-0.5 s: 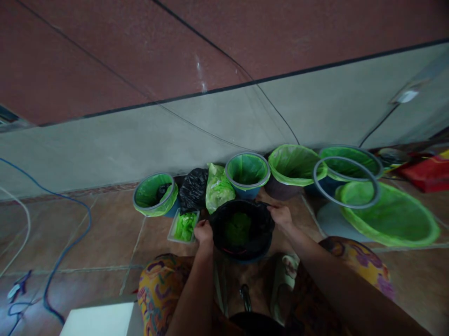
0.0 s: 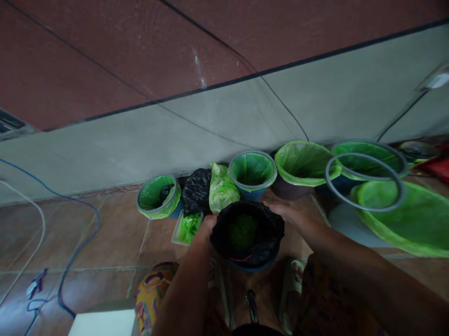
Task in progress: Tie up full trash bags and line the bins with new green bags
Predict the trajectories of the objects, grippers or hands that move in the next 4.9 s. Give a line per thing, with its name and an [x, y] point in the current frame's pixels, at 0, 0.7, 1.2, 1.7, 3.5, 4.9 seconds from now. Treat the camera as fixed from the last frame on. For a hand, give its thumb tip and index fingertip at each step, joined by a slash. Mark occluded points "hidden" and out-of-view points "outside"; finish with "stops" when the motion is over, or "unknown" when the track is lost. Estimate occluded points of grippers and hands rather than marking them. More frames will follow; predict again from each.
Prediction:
black trash bag with red drawstring: hidden [247, 233] [249, 232] [248, 231] [247, 236] [258, 242]

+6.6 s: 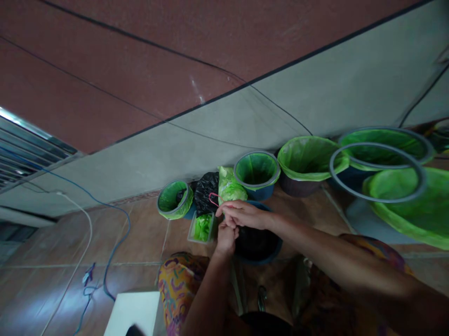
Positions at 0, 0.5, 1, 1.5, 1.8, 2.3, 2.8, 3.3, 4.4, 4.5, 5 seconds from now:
left hand: [239, 218]/[236, 225] [259, 229]/[255, 237] [246, 222]/[246, 225] [246, 228]/[247, 222] [238, 226]/[241, 221] [237, 226]/[241, 224] [239, 227]/[242, 226] [241, 227]/[245, 225] [233, 218]/[233, 226] [233, 217]/[233, 224] [243, 219]/[242, 224]
right hand: [223, 207]/[221, 216] [223, 201]/[217, 205] [248, 223]/[248, 226] [243, 219]/[240, 226] [242, 224]/[240, 229] [240, 224]/[240, 227] [257, 191]/[253, 190] [236, 219]/[244, 225] [242, 214]/[244, 217] [242, 214]/[243, 217] [240, 223]/[233, 221]

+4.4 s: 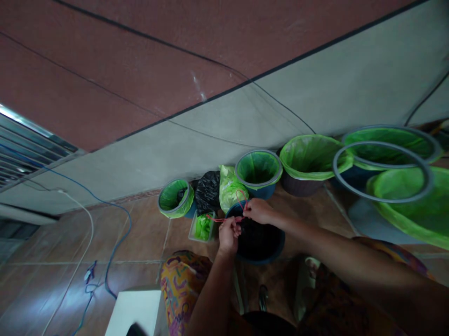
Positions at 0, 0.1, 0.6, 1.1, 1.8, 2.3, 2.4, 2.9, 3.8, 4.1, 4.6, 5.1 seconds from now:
black trash bag with red drawstring: [257, 236] [258, 236] [259, 239] [258, 239] [260, 240] [260, 240] [260, 239] [258, 238] [245, 237] [228, 211] [203, 185] [206, 187]
left hand: [235, 217]/[234, 225] [235, 216]/[235, 223] [245, 218]/[243, 223] [243, 220]/[240, 219] [239, 221]/[240, 219] [241, 224]/[241, 230] [239, 229]/[239, 236] [251, 240]/[245, 225] [234, 207]/[237, 205] [216, 193]/[197, 178] [207, 194]/[197, 182] [212, 200]/[208, 186]
right hand: [244, 213]/[245, 216] [244, 213]/[245, 217] [242, 222]/[234, 220] [247, 219]/[245, 222] [243, 219]/[242, 228] [250, 217]/[250, 221] [255, 216]/[254, 220] [258, 229]/[249, 221] [243, 203]/[232, 202] unknown

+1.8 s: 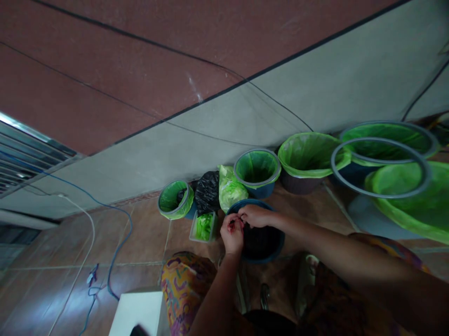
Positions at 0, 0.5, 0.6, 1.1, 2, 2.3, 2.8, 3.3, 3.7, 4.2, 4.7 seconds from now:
black trash bag with red drawstring: [260, 239] [260, 239] [260, 237] [258, 237] [248, 234] [232, 209] [204, 185] [208, 187] [210, 186] [210, 185] [207, 186]
left hand: [239, 221]/[240, 218] [241, 223]/[241, 229] [239, 229]/[239, 235] [252, 239]/[245, 224] [233, 207]/[236, 204] [214, 193]/[195, 179] [207, 194]/[196, 183] [212, 199]/[207, 186] [213, 196]/[209, 184] [213, 197]/[208, 184] [209, 203]/[207, 195]
right hand: [242, 218]/[241, 227] [250, 216]/[250, 220] [254, 215]/[254, 218] [258, 228]/[249, 220] [242, 202]/[231, 202] unknown

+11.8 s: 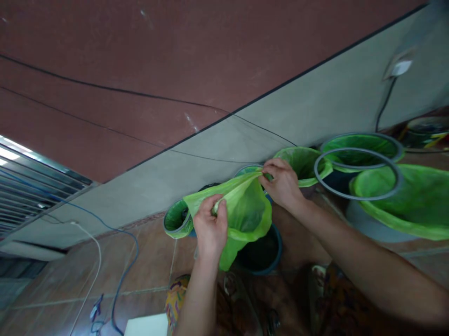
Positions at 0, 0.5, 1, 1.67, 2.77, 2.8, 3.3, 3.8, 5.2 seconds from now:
green trash bag: [239, 211] [233, 217] [223, 219] [241, 228] [263, 257] [263, 256] [260, 250] [257, 244] [249, 244]
left hand: [224, 203]/[225, 199] [182, 233]/[185, 224] [169, 239]/[170, 238] unknown
right hand: [262, 174]/[259, 176] [272, 171]/[266, 172] [279, 173]/[271, 169] [286, 202]/[273, 204] unknown

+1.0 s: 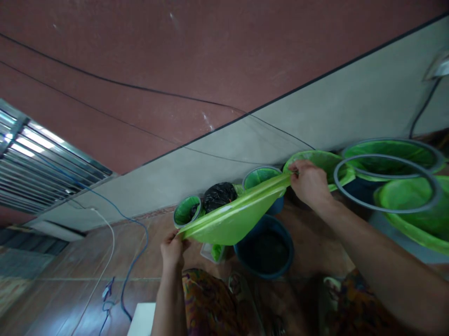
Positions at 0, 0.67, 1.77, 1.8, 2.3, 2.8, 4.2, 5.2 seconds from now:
green trash bag: [235, 217] [252, 228] [272, 260] [272, 259] [269, 253] [266, 246] [258, 245] [260, 241]
right hand: [296, 175]/[287, 170] [301, 206]/[287, 207] unknown

